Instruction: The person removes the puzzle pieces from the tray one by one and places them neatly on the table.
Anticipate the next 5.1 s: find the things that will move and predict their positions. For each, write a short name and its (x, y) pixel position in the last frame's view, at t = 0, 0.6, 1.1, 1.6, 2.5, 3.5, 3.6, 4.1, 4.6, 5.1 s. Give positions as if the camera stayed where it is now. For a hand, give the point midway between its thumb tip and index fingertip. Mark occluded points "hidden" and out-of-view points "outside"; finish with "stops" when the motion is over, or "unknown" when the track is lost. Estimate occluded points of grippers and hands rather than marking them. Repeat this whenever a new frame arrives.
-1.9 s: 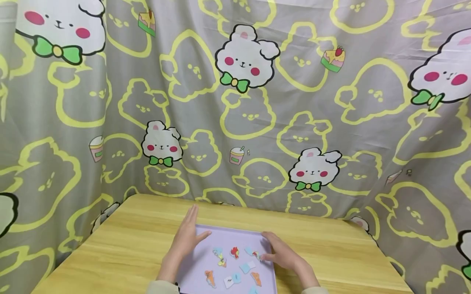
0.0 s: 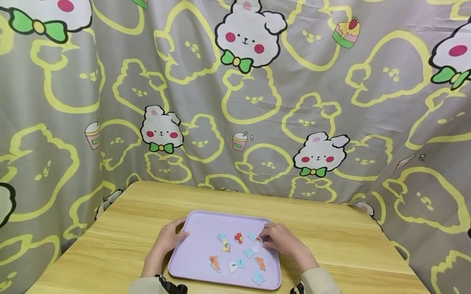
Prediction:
long blue, red and grey puzzle piece: (255, 238) (257, 236) (258, 229) (260, 227) (270, 225) (282, 227) (283, 227) (286, 230) (285, 231) (285, 234)
right hand: (261, 244) (262, 243) (262, 237) (262, 234) (272, 234) (284, 236) (285, 236) (289, 239) stops

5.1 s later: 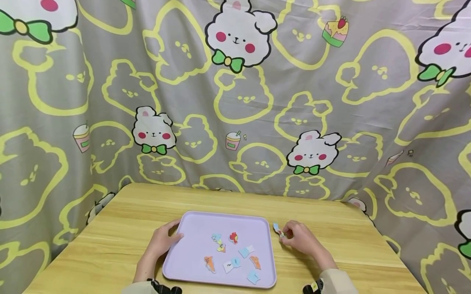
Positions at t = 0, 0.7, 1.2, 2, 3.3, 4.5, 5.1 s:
orange puzzle piece: (255, 262) (255, 262) (255, 262) (255, 262) (255, 260) (255, 242) (262, 237)
right hand: (283, 238) (283, 241) (282, 238) (268, 243) (255, 266) (255, 246) (262, 243)

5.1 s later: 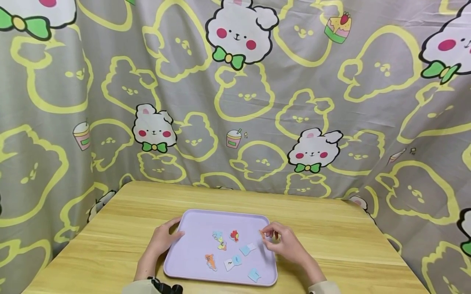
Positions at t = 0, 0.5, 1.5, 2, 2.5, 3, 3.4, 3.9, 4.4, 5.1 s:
orange puzzle piece: (263, 235) (273, 233) (286, 230) (292, 231) (295, 231) (293, 233) (292, 234) (293, 235) (293, 236) hidden
right hand: (263, 241) (272, 237) (286, 234) (293, 235) (298, 235) (296, 236) (294, 238) (293, 237) (293, 238) (284, 235)

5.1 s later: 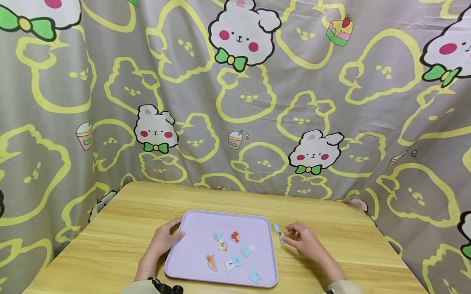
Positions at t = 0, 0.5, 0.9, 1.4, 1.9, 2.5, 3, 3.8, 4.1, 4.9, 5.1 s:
blue and white puzzle piece: (248, 250) (248, 250) (248, 250) (248, 250) (247, 250) (250, 242) (253, 235) (266, 232) (274, 231) (288, 231) (292, 231)
right hand: (285, 236) (270, 238) (257, 243) (248, 251) (247, 254) (250, 247) (254, 240) (268, 237) (277, 237) (291, 236) (294, 237)

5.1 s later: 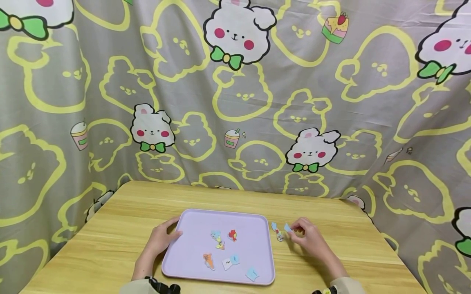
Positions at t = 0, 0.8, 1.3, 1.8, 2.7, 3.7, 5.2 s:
blue and white puzzle piece: (288, 229) (301, 230) (303, 233) stops
right hand: (291, 235) (303, 235) (306, 237) (306, 238) (300, 235) (262, 260) (251, 269)

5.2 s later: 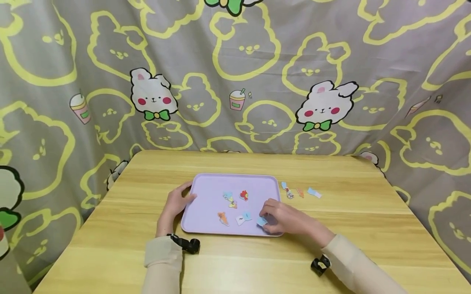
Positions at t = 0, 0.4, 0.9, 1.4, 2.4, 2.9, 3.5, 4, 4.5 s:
light blue puzzle piece: (262, 221) (260, 211) (266, 203) (273, 199) (294, 190) (305, 188) (317, 186) (324, 186) (329, 187)
right hand: (263, 225) (263, 214) (268, 206) (274, 201) (298, 193) (308, 191) (320, 189) (328, 189) (333, 190)

